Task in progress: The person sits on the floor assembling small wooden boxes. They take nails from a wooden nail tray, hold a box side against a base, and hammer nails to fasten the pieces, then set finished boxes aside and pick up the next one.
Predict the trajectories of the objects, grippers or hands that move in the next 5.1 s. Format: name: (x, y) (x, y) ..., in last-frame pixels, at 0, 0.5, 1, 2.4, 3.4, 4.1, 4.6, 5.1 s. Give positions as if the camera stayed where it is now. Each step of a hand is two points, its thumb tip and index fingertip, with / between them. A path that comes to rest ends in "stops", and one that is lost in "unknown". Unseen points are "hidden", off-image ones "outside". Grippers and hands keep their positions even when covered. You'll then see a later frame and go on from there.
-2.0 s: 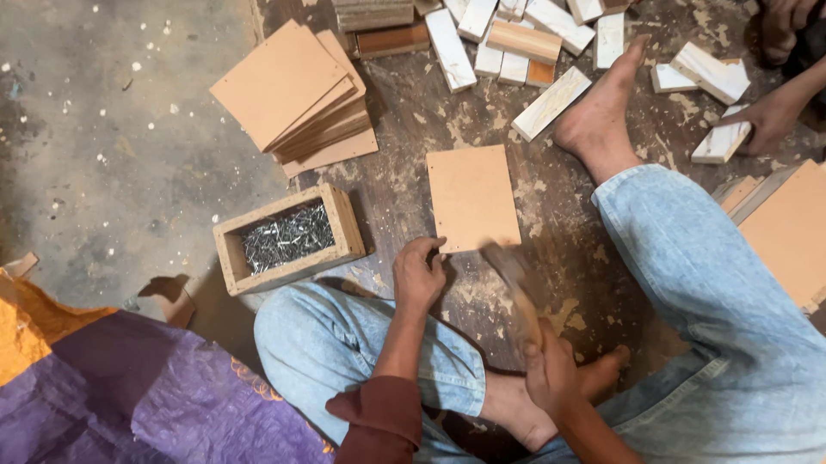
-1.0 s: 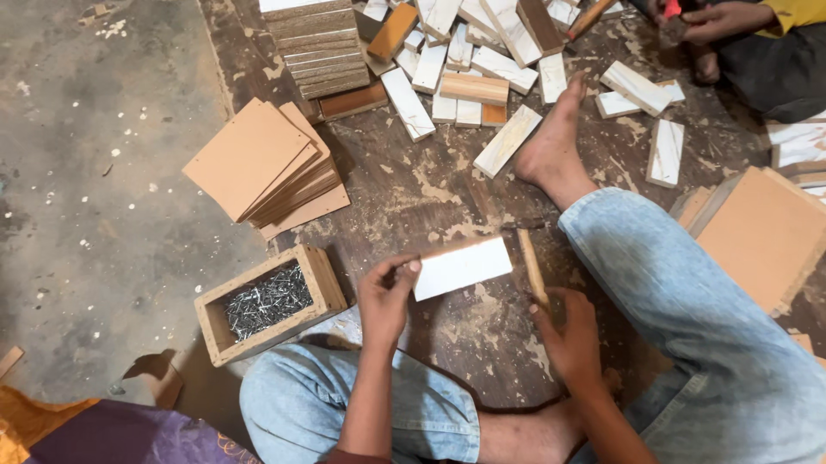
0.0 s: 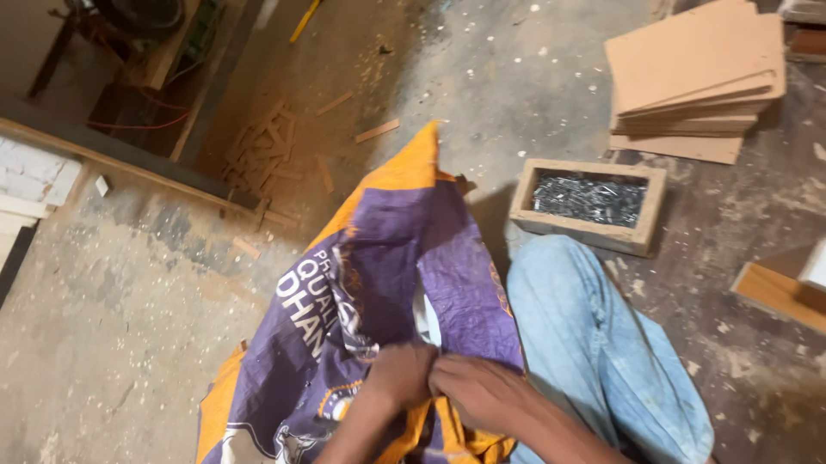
partial box with tan base and white sides: (798, 284) (798, 284) (798, 284) outside outside outside outside outside
purple and orange sack: (368, 322) (338, 338) (706, 227) stops
white laminated wooden block: hidden hidden (614, 337) outside hidden hidden hidden hidden
left hand: (431, 375)/(421, 370) (409, 391)/(398, 364) (527, 347)/(504, 288) outside outside outside outside outside
right hand: (472, 393)/(447, 384) (421, 369)/(407, 357) (630, 377)/(639, 358) outside (822, 361)/outside outside (794, 356)/outside outside

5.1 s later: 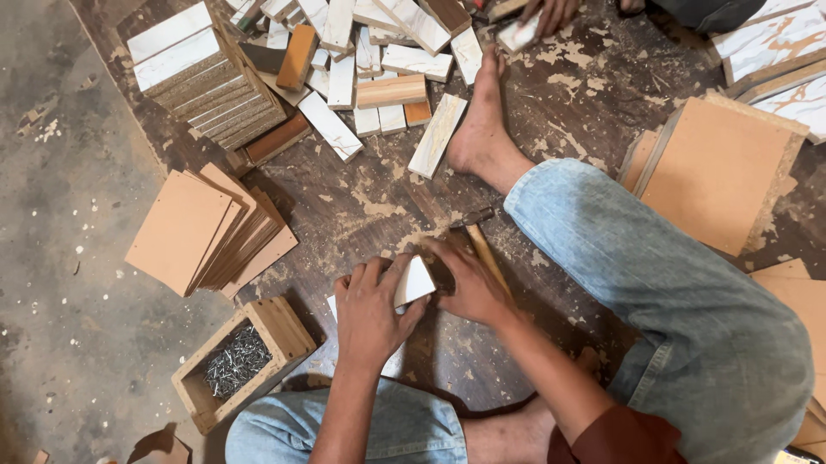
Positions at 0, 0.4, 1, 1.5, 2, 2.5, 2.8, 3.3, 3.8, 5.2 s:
wooden-handled hammer: (490, 264) (490, 264) (490, 264) (490, 264) (490, 264) (490, 264) (490, 264) (490, 264) (495, 264) (530, 315)
partial box with tan base and white sides: (382, 290) (381, 288) (382, 290) (393, 281) (394, 279) (394, 279) (394, 279) (391, 282) (383, 288) (379, 281)
small metal nail: hidden hidden hidden hidden hidden hidden (283, 317) (423, 272) (429, 268) hidden
left hand: (426, 301)/(405, 253) (422, 302)/(407, 253) (423, 300)/(405, 254) (246, 327)/(235, 329) (259, 335)/(256, 335) (253, 335)/(249, 339) (284, 315)/(283, 311) (422, 278)/(424, 269) (427, 278)/(428, 261) (436, 288)/(402, 229)
right hand: (437, 294)/(425, 242) (429, 296)/(419, 246) (435, 298)/(422, 254) (443, 287)/(426, 265) (441, 288)/(427, 265) (443, 285)/(427, 263) (445, 285)/(429, 263) (449, 283)/(434, 259) (497, 288)/(512, 267) (560, 354)/(552, 354)

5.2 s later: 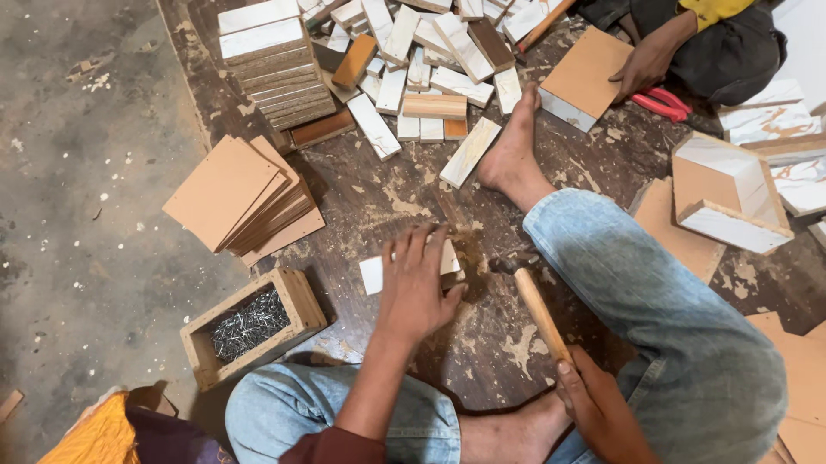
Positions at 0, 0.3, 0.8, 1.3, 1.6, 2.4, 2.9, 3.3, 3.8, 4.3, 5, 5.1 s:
wooden-handled hammer: (543, 320) (523, 294) (520, 246) (522, 257) stops
partial box with tan base and white sides: (409, 268) (408, 273) (404, 278) (406, 279) (406, 273) (403, 268) (403, 279) stops
white laminated wooden block: (458, 264) (458, 264) (458, 264) (490, 229) (476, 253) (482, 266) (464, 267) (469, 264) (457, 271) stops
left hand: (459, 284)/(439, 224) (461, 288)/(439, 236) (440, 294)/(439, 241) (436, 292)/(442, 242) (439, 289)/(441, 236) (434, 285)/(439, 232) (433, 294)/(442, 241) (447, 300)/(438, 245) (443, 298)/(433, 247) stops
right hand: (561, 366)/(552, 366) (519, 340)/(525, 341) (507, 282)/(528, 263) (449, 247)/(495, 223) (466, 286)/(509, 238) (464, 278)/(473, 264) (434, 279)/(447, 248) (435, 286)/(440, 250) (434, 295)/(438, 267) (434, 298)/(435, 275) (433, 293)/(429, 258) (434, 295)/(430, 260)

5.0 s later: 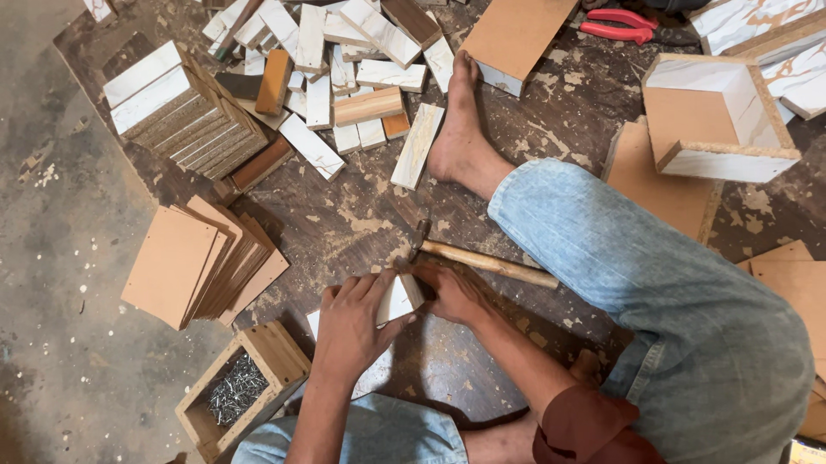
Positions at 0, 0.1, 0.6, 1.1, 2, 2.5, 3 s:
wooden-handled hammer: (480, 260) (480, 260) (480, 260) (501, 285) (561, 308) (493, 313) (463, 323)
partial box with tan base and white sides: (363, 311) (363, 310) (364, 310) (371, 299) stops
left hand: (410, 321)/(388, 268) (410, 320)/(388, 268) (413, 315)/(389, 265) (420, 305)/(396, 256) stops
right hand: (415, 301)/(401, 267) (416, 303)/(403, 268) (449, 287)/(437, 250) (532, 312)/(516, 309) (541, 350)/(550, 343) (540, 352)/(542, 337) (507, 357)/(516, 340)

